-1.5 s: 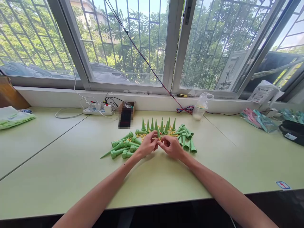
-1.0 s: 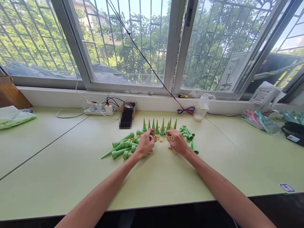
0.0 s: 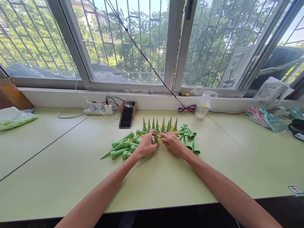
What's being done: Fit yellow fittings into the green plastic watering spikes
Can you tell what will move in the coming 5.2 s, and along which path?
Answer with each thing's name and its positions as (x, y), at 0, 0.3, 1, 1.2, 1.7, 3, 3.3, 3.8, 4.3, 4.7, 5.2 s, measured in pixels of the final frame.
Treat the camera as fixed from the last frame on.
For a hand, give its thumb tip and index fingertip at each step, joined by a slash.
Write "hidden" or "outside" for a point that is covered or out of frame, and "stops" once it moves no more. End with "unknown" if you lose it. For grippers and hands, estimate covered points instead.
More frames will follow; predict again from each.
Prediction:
left hand: (158, 144)/(159, 136) (157, 143)/(159, 136) (157, 144)/(160, 134) (157, 143)/(159, 134) (157, 141)/(157, 136) (157, 139)/(158, 134) stops
right hand: (163, 141)/(158, 135) (163, 141)/(158, 139) (163, 140)/(160, 142) (163, 140)/(161, 142) (165, 137)/(161, 137) (162, 139)/(161, 139) stops

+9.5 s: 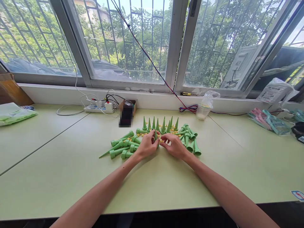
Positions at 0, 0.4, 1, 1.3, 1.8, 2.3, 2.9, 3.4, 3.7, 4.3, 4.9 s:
left hand: (159, 140)/(161, 136) (160, 142)/(161, 137) (160, 144)/(161, 141) (160, 143)/(161, 141) (160, 143)/(161, 141) (161, 143)/(161, 142) (163, 143)/(160, 142) stops
right hand: (161, 143)/(160, 141) (162, 142)/(162, 143) (162, 141)/(165, 145) (162, 141)/(164, 146) (163, 142)/(163, 144) (163, 142)/(165, 145) (161, 143)/(165, 147) stops

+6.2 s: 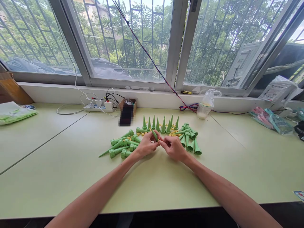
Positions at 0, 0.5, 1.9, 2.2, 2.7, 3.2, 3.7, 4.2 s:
green plastic watering spike: (155, 136) (155, 136) (159, 142) (166, 137) (165, 139) (163, 136) (163, 135) hidden
left hand: (164, 143)/(160, 140) (164, 142)/(159, 140) (163, 148)/(165, 138) (162, 140)/(162, 139) (176, 159)/(168, 167) (179, 163)/(173, 169) (172, 164)/(176, 167) (174, 171)/(182, 169)
right hand: (160, 142)/(166, 148) (160, 142)/(165, 147) (161, 140)/(160, 141) (169, 132)/(170, 136) (167, 132)/(166, 134) (166, 131)/(166, 133) (166, 129)/(165, 126) (158, 136)/(155, 138)

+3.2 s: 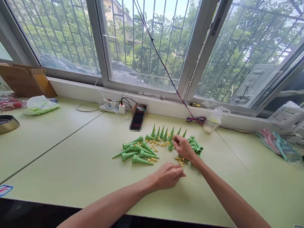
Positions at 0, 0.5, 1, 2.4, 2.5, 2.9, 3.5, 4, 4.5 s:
green plastic watering spike: (151, 137) (151, 137) (151, 137) (154, 137) (154, 138) (154, 135) (163, 141) (163, 141) (158, 136)
left hand: (184, 175)/(178, 179) (177, 173)/(181, 178) (178, 181)/(186, 180) (148, 139)/(151, 138) (147, 138)/(151, 139) (149, 136)/(152, 137) (166, 144)/(165, 143) (166, 145)/(165, 144) (160, 140)/(159, 139)
right hand: (174, 141)/(173, 143) (174, 139)/(174, 136) (166, 144)/(162, 146) (168, 154)/(163, 153) (168, 154)/(162, 153) (169, 150)/(166, 148) (174, 147)/(169, 147) (172, 147)/(168, 146) (170, 151)/(166, 149)

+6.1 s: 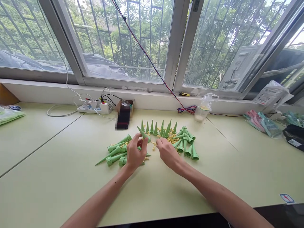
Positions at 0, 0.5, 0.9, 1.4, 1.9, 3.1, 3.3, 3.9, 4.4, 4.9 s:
green plastic watering spike: (144, 134) (155, 140) (156, 141) (156, 139) (158, 142) (158, 145) stops
small yellow fitting: (154, 144) (163, 142) (163, 146) (162, 146) (162, 147) stops
left hand: (148, 139)/(147, 137) (157, 144)/(157, 143) (158, 144)/(159, 141) (158, 144)/(158, 143) (159, 147)/(159, 147) (160, 151)/(160, 149) (160, 151)/(160, 149) (160, 151)/(160, 150) (159, 149)/(160, 148) (159, 150)/(159, 148)
right hand: (161, 145)/(157, 149) (167, 146)/(165, 147) (165, 147)/(164, 152) (165, 146)/(165, 152) (164, 147)/(163, 150) (163, 149)/(164, 151) (163, 149)/(164, 152) (163, 149)/(164, 154) (162, 149)/(163, 150) (163, 150)/(164, 152)

